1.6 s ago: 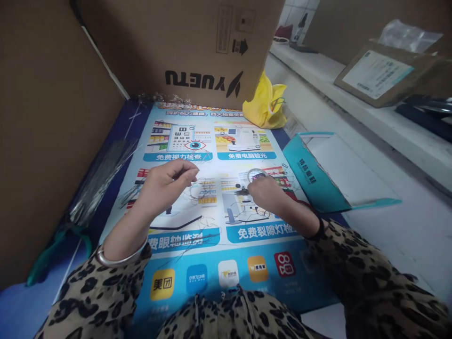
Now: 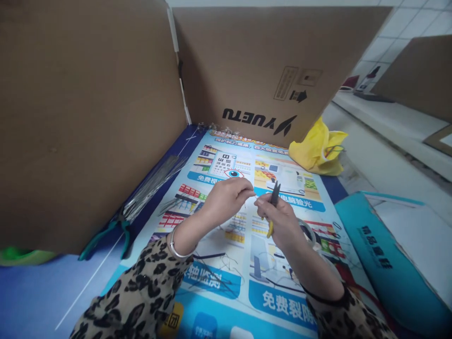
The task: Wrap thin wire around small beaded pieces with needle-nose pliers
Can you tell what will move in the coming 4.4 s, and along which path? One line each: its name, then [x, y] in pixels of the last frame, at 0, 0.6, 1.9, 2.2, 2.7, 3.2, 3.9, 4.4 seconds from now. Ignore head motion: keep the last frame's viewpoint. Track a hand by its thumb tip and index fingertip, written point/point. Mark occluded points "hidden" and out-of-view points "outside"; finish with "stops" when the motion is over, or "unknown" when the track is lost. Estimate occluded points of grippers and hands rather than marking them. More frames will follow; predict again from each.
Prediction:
yellow-handled needle-nose pliers: [273, 204] [271, 205] [255, 216] [255, 217] [256, 216] [254, 216] [261, 212] [255, 217]
left hand: [252, 193]/[252, 197] [256, 190]/[254, 191] [251, 180]/[250, 184] [252, 182]/[252, 185] [256, 191]/[257, 193] [255, 187]/[247, 188] [250, 182]/[249, 189] [245, 186]/[248, 187]
right hand: [258, 201]/[259, 205] [258, 200]/[259, 205] [248, 212]/[246, 232] [248, 211]/[245, 230] [247, 210]/[246, 231] [243, 212]/[246, 225] [249, 209]/[253, 218] [246, 218]/[252, 231]

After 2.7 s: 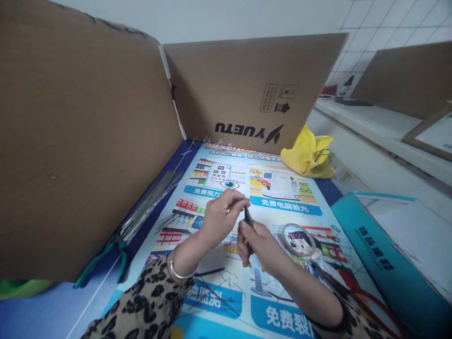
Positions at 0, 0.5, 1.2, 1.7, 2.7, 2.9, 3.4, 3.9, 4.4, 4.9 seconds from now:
left hand: [246, 201]/[247, 202] [245, 197]/[238, 198] [239, 192]/[240, 199] [234, 197]/[237, 198] [238, 205]/[242, 202] stops
right hand: [240, 221]/[242, 242] [237, 222]/[242, 235] [243, 219]/[248, 228] [239, 228]/[247, 242] [239, 227]/[245, 241] [238, 227]/[245, 241] [236, 229]/[239, 237] [236, 228]/[241, 240] stops

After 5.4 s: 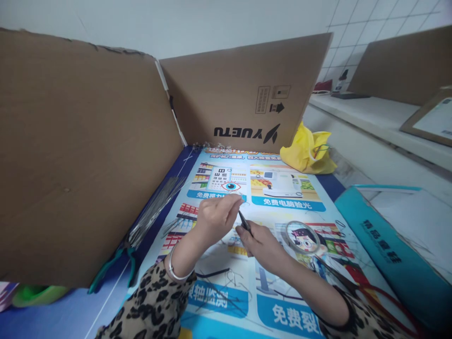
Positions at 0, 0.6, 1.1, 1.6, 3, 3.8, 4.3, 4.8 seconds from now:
yellow-handled needle-nose pliers: [246, 226] [248, 224] [246, 225] [249, 221] [251, 219] [250, 221] [255, 219] [254, 219]
left hand: [238, 204]/[241, 200] [240, 207]/[245, 202] [240, 204]/[238, 202] [241, 203]/[241, 205] [244, 202]/[244, 202] [236, 208]/[242, 209] [231, 209]/[241, 209] [234, 204]/[240, 203]
right hand: [237, 226]/[244, 240] [239, 225]/[246, 239] [238, 226]/[244, 242] [240, 222]/[245, 236] [242, 218]/[241, 229] [243, 221]/[245, 228] [250, 222]/[256, 225] [249, 220]/[256, 223]

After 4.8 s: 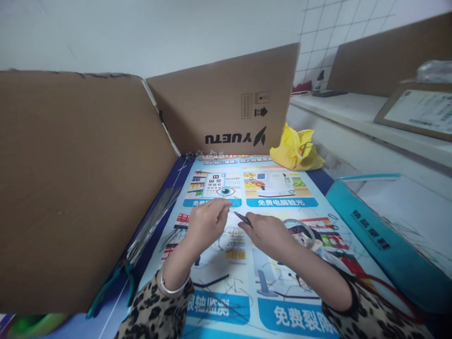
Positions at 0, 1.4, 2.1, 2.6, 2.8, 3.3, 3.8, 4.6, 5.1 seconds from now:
thin bent wire piece: [232, 209] [234, 210] [229, 208] [233, 211] [233, 210] [233, 212] [233, 214] [234, 227] [234, 220]
left hand: [225, 209]/[230, 207] [230, 213]/[235, 212] [218, 211]/[224, 215] [225, 215]/[231, 219] [225, 215]/[231, 219] [225, 216]/[231, 221] [226, 216]/[231, 221] [224, 222]/[225, 226] [226, 218]/[225, 217]

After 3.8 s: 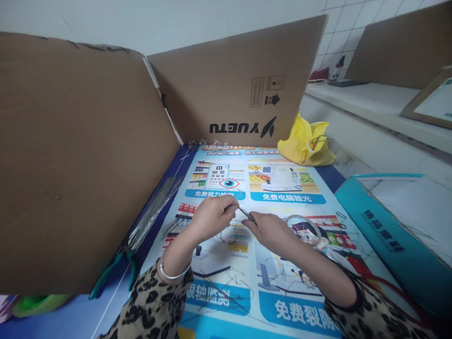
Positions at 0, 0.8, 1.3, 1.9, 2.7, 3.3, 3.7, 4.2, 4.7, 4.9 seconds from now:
thin bent wire piece: [238, 207] [239, 220] [239, 213] [239, 218] [236, 218] [236, 216] [240, 213] stops
left hand: [232, 209]/[236, 214] [228, 215]/[229, 219] [230, 211]/[230, 210] [229, 221]/[227, 221] [224, 221]/[225, 224] [225, 215]/[226, 215] [218, 208]/[220, 205] [212, 223]/[217, 224] [215, 223]/[220, 227] [217, 220]/[222, 225]
right hand: [245, 220]/[251, 227] [245, 217]/[247, 218] [246, 216]/[246, 220] [248, 215]/[246, 216] [247, 218]/[243, 219] [246, 218]/[244, 218] [248, 214]/[247, 216] stops

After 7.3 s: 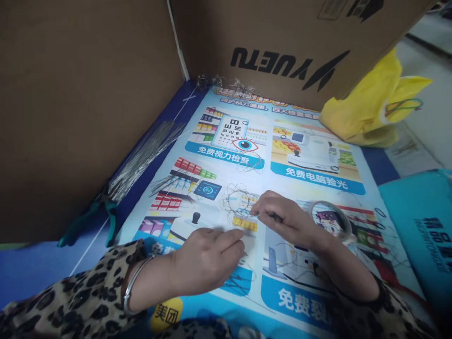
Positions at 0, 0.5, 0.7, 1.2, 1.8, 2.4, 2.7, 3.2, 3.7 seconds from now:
yellow-handled needle-nose pliers: [275, 218] [267, 224] [266, 224] [266, 224] [266, 224] [266, 225] [269, 226] [279, 218] [290, 189]
left hand: [236, 254]/[244, 247] [235, 252]/[238, 247] [233, 247]/[235, 241] [230, 241]/[231, 232] [226, 225]/[225, 218] [225, 218]/[223, 211] [224, 219]/[227, 210] [220, 221]/[228, 212] [225, 220]/[232, 212]
right hand: [260, 218]/[260, 222] [256, 224]/[256, 228] [257, 224]/[255, 228] [255, 223]/[253, 226] [257, 223]/[255, 228] [257, 223]/[254, 228] [259, 226]/[257, 230] [265, 222]/[253, 219] [274, 190]/[280, 200]

